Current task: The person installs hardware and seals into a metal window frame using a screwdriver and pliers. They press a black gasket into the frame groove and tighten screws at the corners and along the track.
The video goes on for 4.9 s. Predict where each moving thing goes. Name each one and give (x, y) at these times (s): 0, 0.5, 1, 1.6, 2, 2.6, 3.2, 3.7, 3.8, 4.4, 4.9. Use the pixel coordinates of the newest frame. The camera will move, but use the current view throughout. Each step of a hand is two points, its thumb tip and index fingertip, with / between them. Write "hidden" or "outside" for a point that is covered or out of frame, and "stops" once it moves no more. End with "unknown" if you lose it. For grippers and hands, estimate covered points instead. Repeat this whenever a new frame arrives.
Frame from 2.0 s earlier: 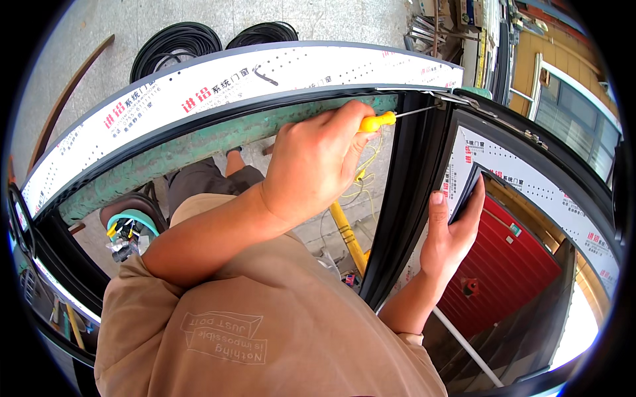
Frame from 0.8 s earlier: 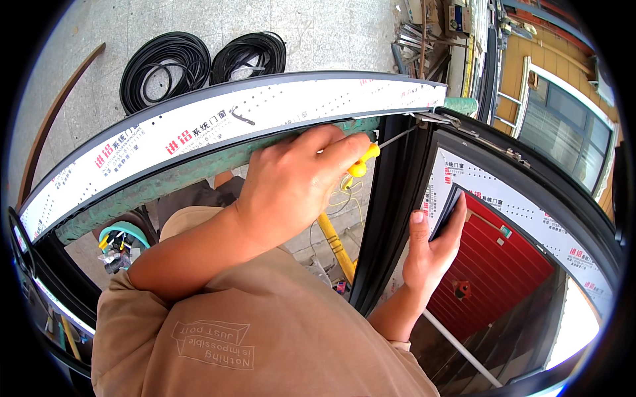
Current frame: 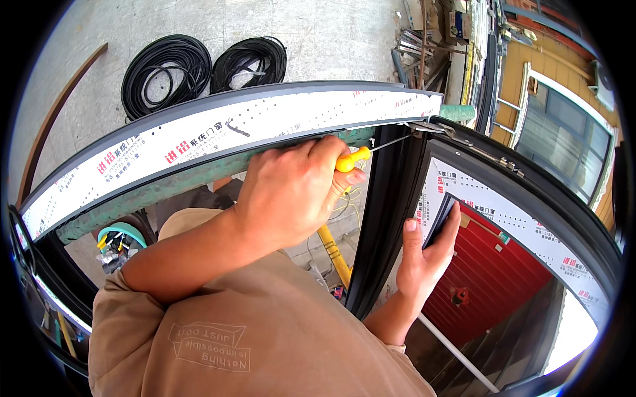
yellow T-handle hex key: (353, 159) (353, 159) (354, 155) (352, 159) (350, 158) (351, 156) (334, 173) (340, 172) (343, 175) (345, 150) (348, 151)
left hand: (352, 172)/(338, 157) (360, 172)/(339, 164) (363, 167)/(339, 165) (343, 148)/(362, 166) (338, 147)/(352, 147) (340, 138)/(350, 173) (342, 173)/(340, 210) (351, 182)/(330, 199) (351, 186)/(331, 200) (353, 163)/(350, 166) (345, 167)/(337, 155)

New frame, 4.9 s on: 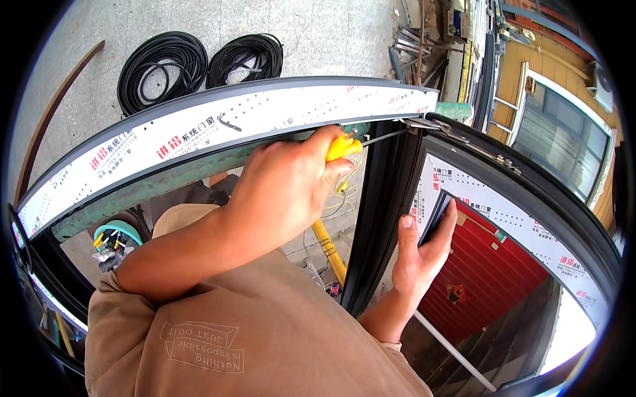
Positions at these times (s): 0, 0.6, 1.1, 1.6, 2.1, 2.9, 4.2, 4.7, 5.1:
yellow T-handle hex key: (344, 148) (343, 144) (329, 142) (348, 144) (318, 168) (331, 203) hidden (222, 266) (213, 265)
hinged metal window sash with printed film: (468, 188) (468, 187) (466, 187) (466, 188) (466, 183) (500, 201) stops
left hand: (340, 163)/(333, 151) (340, 160)/(332, 153) (341, 154)/(320, 177) (358, 139)/(333, 176) (329, 165)/(329, 185) (326, 202)/(304, 209) (197, 249)/(205, 246) (221, 267)/(227, 261) (213, 272)/(214, 267)
right hand: (406, 214)/(446, 197) (406, 213)/(447, 198) (403, 215)/(446, 197) (402, 214)/(443, 198) (408, 212)/(449, 196) outside (163, 236)/(157, 227) (109, 238)/(98, 231) (110, 232)/(99, 228)

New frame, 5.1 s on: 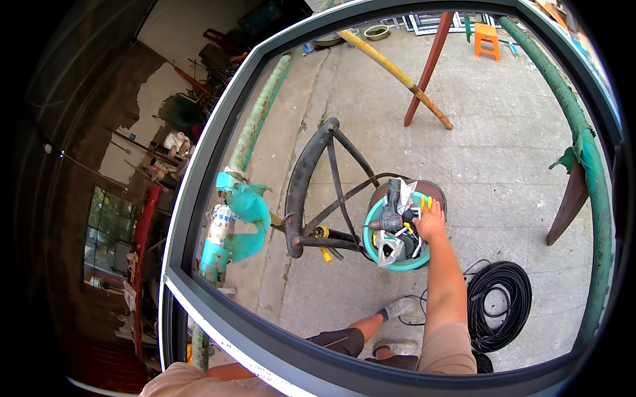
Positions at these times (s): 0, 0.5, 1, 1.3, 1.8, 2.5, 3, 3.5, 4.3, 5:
yellow T-handle hex key: (327, 342) (348, 345) (374, 348) (435, 387) outside hidden hidden hidden hidden hidden
yellow-handled pliers: (424, 207) (449, 204) (486, 363) outside hidden hidden hidden hidden hidden hidden
left hand: (308, 318)/(311, 320) (306, 312)/(311, 312) (377, 353)/(381, 356) (437, 396)/(446, 391) outside unknown
right hand: (417, 218)/(426, 203) (439, 214)/(437, 210) (466, 360)/(475, 355) outside unknown

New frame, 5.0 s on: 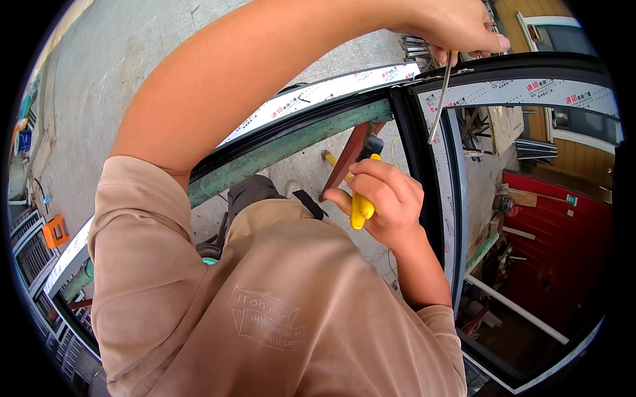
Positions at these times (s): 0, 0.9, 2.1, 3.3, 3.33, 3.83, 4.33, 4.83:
yellow T-handle hex key: (453, 58) (376, 123) (395, 93) (393, 90) (393, 90) (395, 89) stops
yellow-handled pliers: (366, 182) (390, 199) (391, 151) (395, 142) (396, 142) (383, 163) (380, 176) (389, 184)
hinged metal window sash with printed film: (473, 94) (458, 85) stops
left hand: (498, 63)/(461, 55) (392, 125)/(373, 124) (398, 101)/(391, 91) (398, 94)/(388, 88) (399, 94)/(389, 89) (403, 95)/(389, 102) (403, 95)/(394, 106) (409, 91)/(404, 107)
right hand: (333, 195)/(351, 180) (379, 182)/(385, 177) (389, 129)/(379, 124) (380, 127)/(371, 121) (382, 128)/(373, 122) (395, 134)/(387, 142) (397, 146)/(388, 143) (404, 158)/(403, 150)

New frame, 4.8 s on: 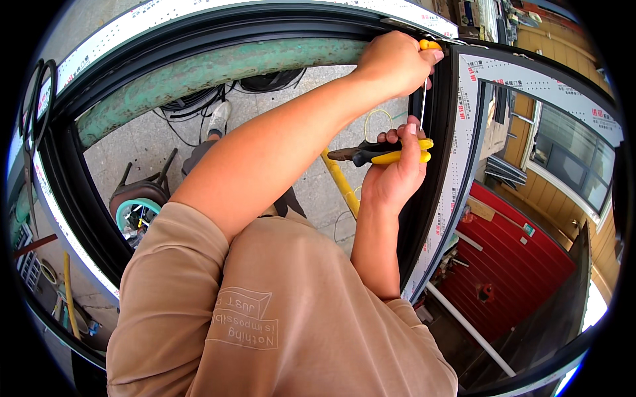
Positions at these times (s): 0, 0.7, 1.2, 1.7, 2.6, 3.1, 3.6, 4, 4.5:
yellow T-handle hex key: (428, 48) (433, 60) (437, 59) (431, 54) (424, 50) stops
yellow-handled pliers: (382, 154) (422, 159) (432, 159) (422, 160) (369, 139) (367, 130) (376, 144) (395, 161) (405, 168)
left hand: (440, 57)/(423, 73) (439, 48)/(443, 73) (438, 45)/(447, 69) (441, 46)/(443, 72) (431, 60)/(414, 66) (429, 57)/(412, 66) (435, 56)/(420, 72) (440, 52)/(427, 78) (440, 50)/(436, 80)
right hand: (412, 128)/(410, 119) (454, 123)/(454, 117) (455, 115)/(464, 110) (455, 123)/(465, 114) (387, 106)/(393, 97) (387, 100)/(388, 91) (396, 108)/(392, 111) (431, 122)/(421, 120) (445, 127)/(432, 119)

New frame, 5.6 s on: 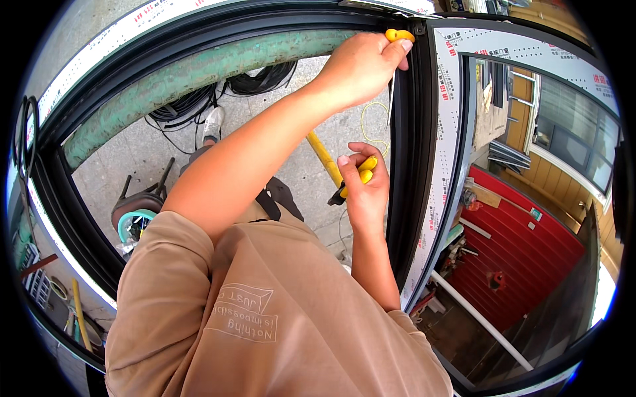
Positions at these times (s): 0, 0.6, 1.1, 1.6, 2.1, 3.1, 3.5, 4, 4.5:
yellow T-handle hex key: (397, 38) (339, 86) (340, 107) outside outside (341, 5) outside outside (377, 272)
yellow-handled pliers: (356, 179) (317, 175) (312, 186) (335, 193) (325, 166) (324, 144) (327, 173) (333, 202) (358, 267)
left hand: (412, 45)/(396, 66) (350, 94)/(330, 109) (350, 118)/(330, 127) (352, 10)/(332, 3) outside (325, 29)/outside (326, 19)/outside outside (372, 279)/(373, 271)
right hand: (341, 159)/(351, 149) (295, 177)/(305, 162) (292, 187)/(301, 170) (311, 189)/(323, 172) (303, 164)/(315, 149) (305, 141)/(316, 132) (310, 168)/(324, 158) (322, 197)/(336, 192) (362, 261)/(361, 257)

